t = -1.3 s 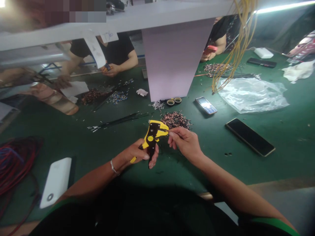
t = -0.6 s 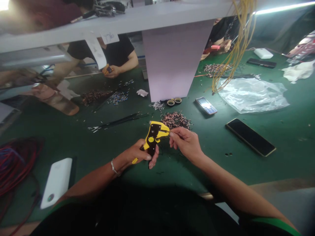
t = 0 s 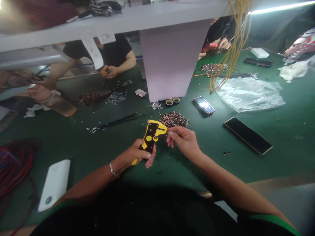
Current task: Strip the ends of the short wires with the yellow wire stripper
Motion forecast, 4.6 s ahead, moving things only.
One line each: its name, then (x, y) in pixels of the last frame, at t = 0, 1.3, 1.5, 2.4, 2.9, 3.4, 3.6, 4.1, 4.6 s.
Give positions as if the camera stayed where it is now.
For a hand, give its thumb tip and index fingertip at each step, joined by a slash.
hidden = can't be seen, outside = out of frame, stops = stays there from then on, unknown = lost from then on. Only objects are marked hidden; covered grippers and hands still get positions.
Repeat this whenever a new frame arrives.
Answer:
yellow and black wire stripper: (149, 138) (143, 126) (142, 127) (139, 127) (135, 124) (125, 119) (127, 119) (127, 120) (135, 125)
left hand: (152, 158)/(155, 153) (144, 143)/(152, 134) (144, 143)/(153, 135) (142, 144)/(150, 135) (136, 142)/(143, 131) (131, 134)/(135, 124) (132, 133)/(136, 124) (132, 134)/(136, 124) (134, 143)/(144, 129)
right hand: (169, 133)/(168, 133) (164, 140)/(160, 141) (163, 142)/(160, 143) (165, 140)/(162, 141) (151, 163)/(148, 164) (152, 158)/(149, 160) (155, 151)/(152, 153) (154, 151)/(150, 152) (168, 134)/(165, 134)

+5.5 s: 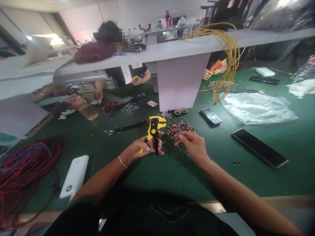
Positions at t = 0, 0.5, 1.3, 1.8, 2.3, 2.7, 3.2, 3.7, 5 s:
yellow and black wire stripper: (153, 132) (152, 131) (154, 135) (153, 135) (154, 135) (156, 136) stops
short black wire: (174, 136) (171, 130) (170, 131) (169, 133) (167, 134) (166, 136) (164, 138) stops
left hand: (148, 151)/(162, 134) (145, 151)/(160, 137) (145, 153)/(162, 142) (145, 154)/(161, 143) (147, 154)/(162, 143) (150, 156)/(162, 146) (153, 156)/(159, 151) (155, 156)/(157, 152) (161, 151)/(158, 147)
right hand: (178, 134)/(176, 135) (174, 131)/(170, 132) (175, 132)/(170, 134) (174, 136)/(168, 136) (171, 138)/(167, 139) (168, 139)/(166, 140) (165, 143)/(162, 141) (166, 143)/(162, 142) (168, 139)/(164, 142)

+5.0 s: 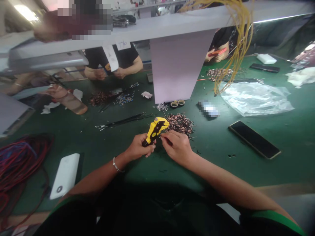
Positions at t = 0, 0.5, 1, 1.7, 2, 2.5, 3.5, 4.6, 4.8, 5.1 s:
yellow and black wire stripper: (154, 133) (153, 131) (154, 132) (156, 135) (156, 136) (155, 136) (155, 133) (150, 128) stops
short black wire: (160, 135) (166, 133) (172, 125) (172, 129) (172, 130) (171, 130) (173, 129) hidden hidden hidden
left hand: (158, 149)/(154, 143) (155, 148)/(157, 141) (149, 151)/(160, 144) (152, 155)/(163, 147) (152, 155)/(162, 148) (155, 155)/(161, 149) (157, 153)/(156, 149) (157, 143)/(155, 137) (156, 143)/(155, 137) (154, 144)/(154, 137)
right hand: (165, 137)/(161, 139) (168, 135)/(163, 136) (175, 131)/(172, 127) (174, 132)/(172, 132) (174, 133)/(172, 134) (174, 133)/(173, 134) (175, 131)/(174, 133) (167, 144)/(163, 145) (166, 145)/(162, 146) (167, 145)/(164, 148)

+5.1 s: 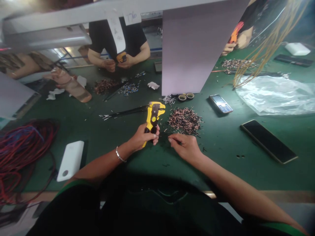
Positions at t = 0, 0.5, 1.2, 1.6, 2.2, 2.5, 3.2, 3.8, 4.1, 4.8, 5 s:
yellow and black wire stripper: (153, 120) (155, 121) (163, 128) (164, 130) (164, 132) (163, 132) (162, 130) (160, 123) (163, 123) (163, 130) (164, 130)
short black wire: (168, 137) (178, 126) (177, 128) (173, 132) (172, 133) (171, 134) (169, 133) (180, 124) (181, 121) stops
left hand: (158, 137)/(158, 130) (155, 141)/(162, 131) (157, 148)/(170, 138) (158, 153)/(167, 142) (165, 150)/(165, 144) (166, 148)/(162, 143) (160, 146)/(161, 141) (156, 140)/(169, 132) (149, 147)/(172, 132) (152, 152)/(171, 141) (154, 152)/(169, 143)
right hand: (172, 139)/(168, 142) (181, 129)/(177, 128) (179, 134)/(174, 131) (175, 140)/(169, 135) (174, 140)/(168, 136) (174, 139)/(169, 138) (170, 137)/(167, 137) (180, 125)/(177, 126) (184, 123)/(181, 123) (187, 125)/(183, 124) (187, 126)/(182, 125)

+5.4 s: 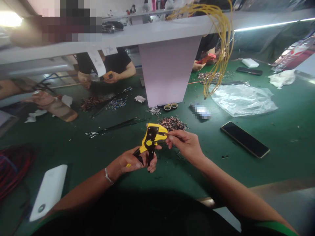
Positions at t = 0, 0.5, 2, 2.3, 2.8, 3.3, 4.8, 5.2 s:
yellow and black wire stripper: (149, 142) (149, 142) (147, 139) (138, 130) (143, 133) (142, 133) (151, 144) (152, 144)
short black wire: (167, 134) (167, 134) (167, 133) (162, 140) hidden hidden hidden hidden
short black wire: hidden hidden hidden hidden hidden (163, 138) (158, 143) (159, 144)
left hand: (140, 168)/(159, 151) (142, 168)/(158, 153) (145, 166)/(152, 155) (145, 150)/(146, 140) (149, 152)/(147, 145) (143, 156)/(150, 143) (152, 165)/(153, 156) (155, 163)/(154, 155)
right hand: (170, 137)/(167, 137) (170, 137)/(166, 137) (169, 136)/(166, 137) (165, 143)/(161, 144) (157, 153)/(153, 156) (166, 140)/(164, 141) (162, 145)/(162, 152) (161, 146)/(162, 152)

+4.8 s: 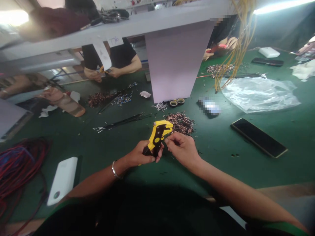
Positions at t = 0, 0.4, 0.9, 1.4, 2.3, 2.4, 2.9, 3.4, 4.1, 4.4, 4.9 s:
yellow and black wire stripper: (157, 139) (158, 139) (156, 138) (157, 133) (153, 132) (153, 133) (154, 136) (157, 137) (155, 135) (156, 137) (157, 139)
short black wire: (164, 139) (165, 140) (164, 139) (169, 135) (171, 132) (170, 133) (170, 136) (168, 139) (171, 136) (170, 136) (164, 141)
left hand: (158, 160)/(159, 152) (161, 158)/(160, 150) (161, 154)/(156, 150) (156, 154)/(161, 145) (147, 158)/(164, 137) (147, 159)/(165, 139) (151, 165)/(165, 144) (154, 165)/(159, 155) (151, 163)/(166, 142) (152, 165)/(160, 153) (154, 167)/(160, 157)
right hand: (168, 141)/(168, 147) (167, 141)/(168, 147) (167, 140)/(169, 146) (169, 137)/(168, 140) (172, 135)/(173, 133) (173, 136)/(173, 136) (175, 138)/(173, 141) (173, 142)/(170, 145) (175, 138)/(173, 141) (176, 138)/(173, 141) (169, 145)/(165, 145)

